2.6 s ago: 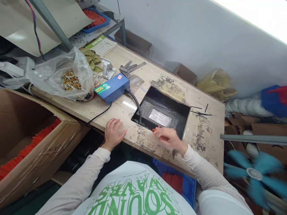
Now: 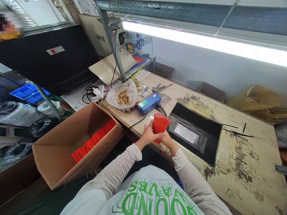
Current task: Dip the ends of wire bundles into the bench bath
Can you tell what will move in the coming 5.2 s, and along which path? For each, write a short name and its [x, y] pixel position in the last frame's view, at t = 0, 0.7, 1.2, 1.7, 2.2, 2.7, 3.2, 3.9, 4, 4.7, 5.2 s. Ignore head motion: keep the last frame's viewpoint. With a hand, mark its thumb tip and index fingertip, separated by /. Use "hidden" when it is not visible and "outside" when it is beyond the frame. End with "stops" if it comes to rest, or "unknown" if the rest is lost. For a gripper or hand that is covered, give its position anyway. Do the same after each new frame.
bundle of orange-red wires: [160, 127] [159, 129] [159, 129] [160, 132] [163, 133] [161, 134] [162, 139] [162, 142] stops
left hand: [165, 134]/[161, 125] [161, 129]/[160, 123] [166, 132]/[164, 130] [166, 130]/[164, 127] [170, 131]/[167, 128] [168, 129]/[164, 128] [170, 135]/[166, 131] [170, 139]/[165, 135] [170, 139]/[166, 135] [170, 136]/[167, 135] [168, 135]/[164, 133]
right hand: [153, 136]/[151, 131] [153, 138]/[154, 133] [153, 135]/[154, 133] [161, 136]/[155, 132] [164, 138]/[156, 133] [167, 131]/[164, 132] [168, 128]/[169, 132] [166, 133]/[168, 134] [167, 133]/[169, 135] [167, 132]/[167, 133] [166, 131]/[165, 131]

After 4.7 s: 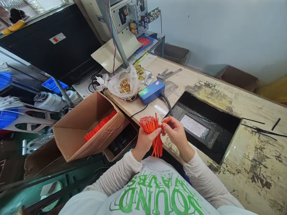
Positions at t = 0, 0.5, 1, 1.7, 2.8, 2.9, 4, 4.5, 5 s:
bundle of orange-red wires: [153, 134] [154, 133] [154, 132] [150, 129] [150, 128] [151, 128] [154, 129] [171, 122] [194, 118]
small bunch of orange-red wires: hidden hidden hidden [161, 125] [166, 130] [169, 129] [173, 136] [191, 143] [231, 174]
left hand: [163, 128]/[162, 126] [162, 127]/[159, 124] [163, 129]/[161, 124] [158, 124]/[156, 124] [159, 125]/[155, 121] [160, 125]/[156, 122] [165, 131]/[165, 127] [181, 128]/[177, 125] [193, 126]/[192, 120]
right hand: [162, 123]/[162, 124] [161, 123]/[161, 123] [159, 122]/[161, 125] [162, 120]/[162, 123] [169, 120]/[166, 123] [171, 119]/[167, 123] [169, 124]/[168, 125] [193, 130]/[191, 129] [232, 161]/[228, 159]

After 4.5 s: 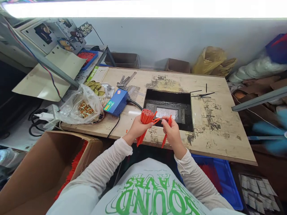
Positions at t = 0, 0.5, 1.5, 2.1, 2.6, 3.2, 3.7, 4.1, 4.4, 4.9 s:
bundle of orange-red wires: [145, 123] [165, 109] [166, 104] [157, 127] [145, 139] [139, 142] [133, 146] [132, 150] stops
small bunch of orange-red wires: [167, 131] [200, 136] [204, 136] [176, 130] [161, 134] [155, 129] [146, 136] [144, 137] [143, 138] hidden
left hand: [155, 123]/[152, 123] [166, 115]/[164, 111] [174, 107]/[172, 104] [170, 127]/[167, 123] [153, 135]/[152, 130] [146, 135]/[144, 131] [141, 143]/[139, 137] [138, 144]/[136, 135] [137, 144]/[136, 135] [139, 145]/[137, 139]
right hand: [163, 120]/[163, 119] [197, 127]/[195, 126] [200, 127]/[195, 127] [170, 123]/[165, 124] [151, 129]/[151, 131] [153, 117]/[153, 121] [135, 138]/[138, 131] [136, 136]/[137, 139] [135, 136]/[135, 138] [130, 141]/[132, 141]

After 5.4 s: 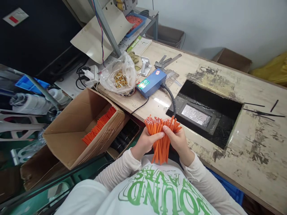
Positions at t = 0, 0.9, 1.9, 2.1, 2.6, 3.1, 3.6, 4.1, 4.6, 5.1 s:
right hand: [164, 126]/[162, 128] [160, 130]/[161, 126] [165, 127]/[164, 127] [164, 128]/[165, 126] [165, 127]/[166, 127] [166, 127]/[166, 125] [168, 126]/[167, 125] [163, 127]/[164, 124] [166, 127]/[167, 123] [162, 129]/[164, 127]

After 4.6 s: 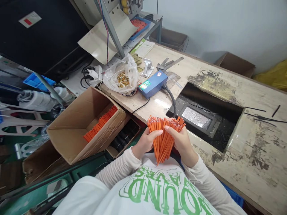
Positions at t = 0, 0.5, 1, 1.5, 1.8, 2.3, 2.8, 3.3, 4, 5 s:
bundle of orange-red wires: [164, 138] [163, 139] [162, 138] [162, 137] [161, 137] [162, 136] [162, 135] [162, 136] [161, 136] [157, 131]
right hand: [165, 126]/[166, 123] [161, 128]/[163, 127] [161, 128]/[163, 125] [164, 125]/[165, 122] [162, 125]/[164, 123] [162, 123]/[165, 121] [164, 123]/[166, 120] [160, 126]/[161, 124] [161, 126]/[163, 124] [152, 115]/[154, 116]

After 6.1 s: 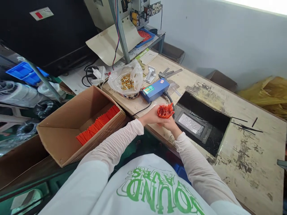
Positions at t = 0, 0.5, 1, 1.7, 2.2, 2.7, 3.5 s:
bundle of orange-red wires: [165, 113] [162, 116] [161, 118] [159, 115] [160, 117] [165, 116] [165, 117]
left hand: [170, 125]/[170, 112] [168, 128]/[172, 112] [167, 126]/[173, 112] [166, 118]/[164, 105] [167, 120]/[166, 113] [175, 116]/[167, 108] [174, 124]/[172, 116]
right hand: [155, 122]/[156, 118] [154, 123]/[153, 118] [156, 130]/[156, 129] [153, 121]/[153, 114] [168, 124]/[159, 106] unknown

